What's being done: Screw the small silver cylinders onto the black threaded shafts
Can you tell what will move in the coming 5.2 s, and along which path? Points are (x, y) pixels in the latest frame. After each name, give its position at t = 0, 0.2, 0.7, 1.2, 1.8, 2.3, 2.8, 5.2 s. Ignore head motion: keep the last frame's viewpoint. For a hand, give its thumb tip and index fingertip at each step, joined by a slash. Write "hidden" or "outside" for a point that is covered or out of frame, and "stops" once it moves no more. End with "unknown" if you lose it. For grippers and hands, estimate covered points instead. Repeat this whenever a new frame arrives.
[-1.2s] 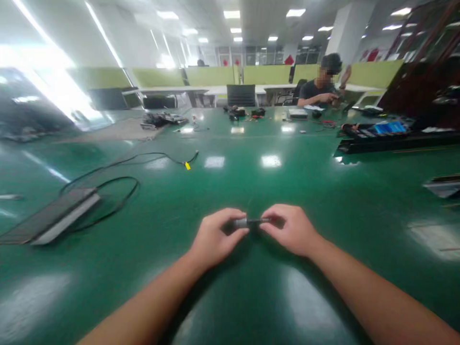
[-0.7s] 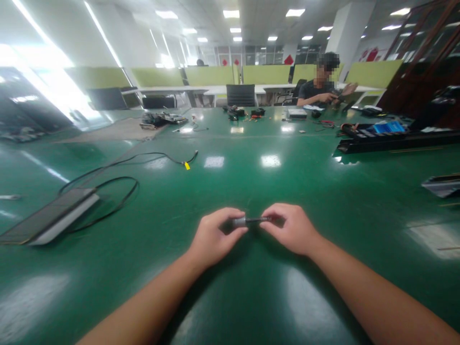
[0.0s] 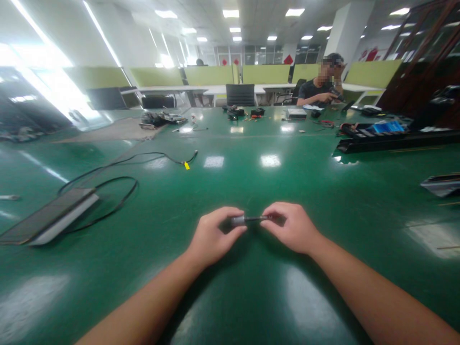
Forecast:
black threaded shaft with silver cylinder: (245, 220) (245, 221) (244, 221) (244, 220) (244, 220) (244, 220) (233, 208) hidden
left hand: (244, 228)/(243, 217) (244, 228)/(243, 216) (243, 227)/(243, 216) (243, 227)/(242, 215) (243, 226)/(242, 216) (243, 226)/(242, 216) (235, 215)/(229, 204) unknown
right hand: (264, 223)/(263, 221) (264, 223)/(263, 221) (265, 223)/(263, 221) (265, 223)/(264, 221) (265, 223)/(264, 220) (266, 222)/(264, 220) (271, 206)/(271, 215) (255, 270)/(243, 246)

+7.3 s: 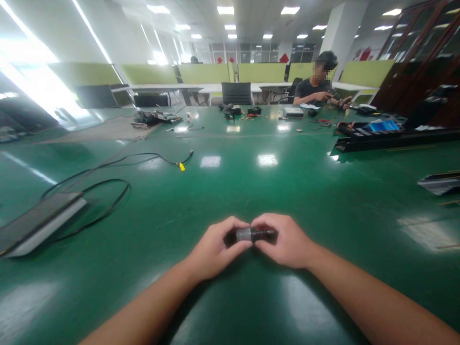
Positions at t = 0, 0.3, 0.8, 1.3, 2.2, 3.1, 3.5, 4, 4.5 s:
right hand: (260, 243)/(252, 232) (260, 243)/(255, 238) (258, 243)/(255, 240) (258, 242)/(256, 240) (258, 241)/(257, 239) (260, 238)/(259, 236) (261, 237)/(260, 235) stops

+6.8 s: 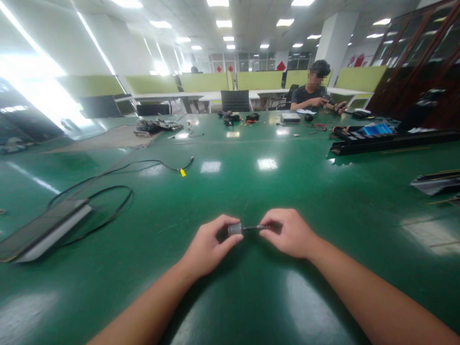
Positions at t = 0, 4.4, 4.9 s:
black threaded shaft with silver cylinder: hidden (119, 240) (247, 230)
left hand: (240, 236)/(240, 225) (136, 248)/(130, 237) (246, 239)/(246, 225)
right hand: (262, 233)/(261, 231) (261, 286)/(244, 263) (268, 234)/(253, 213)

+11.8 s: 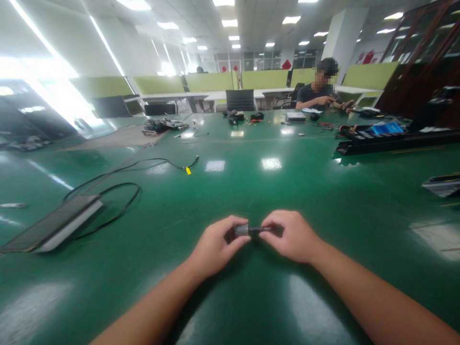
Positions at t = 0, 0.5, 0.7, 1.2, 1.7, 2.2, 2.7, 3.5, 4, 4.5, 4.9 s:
black threaded shaft with silver cylinder: (249, 230) (247, 229) (247, 228) (247, 228) (246, 228) (245, 227) (245, 227) (244, 227) (244, 226) (228, 211) (160, 205)
left hand: (246, 238)/(247, 226) (246, 237)/(247, 225) (246, 237)/(246, 224) (245, 237)/(246, 225) (245, 237)/(246, 224) (245, 236)/(245, 223) (244, 235)/(245, 223) (244, 234)/(244, 222) (243, 234)/(243, 222) (231, 220)/(217, 221) (166, 212)/(151, 195)
right hand: (263, 235)/(262, 232) (263, 233)/(263, 232) (264, 233)/(264, 231) (264, 232)/(264, 231) (265, 233)/(264, 231) (265, 232)/(265, 230) (265, 231)/(265, 229) (266, 231)/(265, 229) (266, 230)/(266, 228) (267, 224)/(267, 222) (264, 226)/(264, 224)

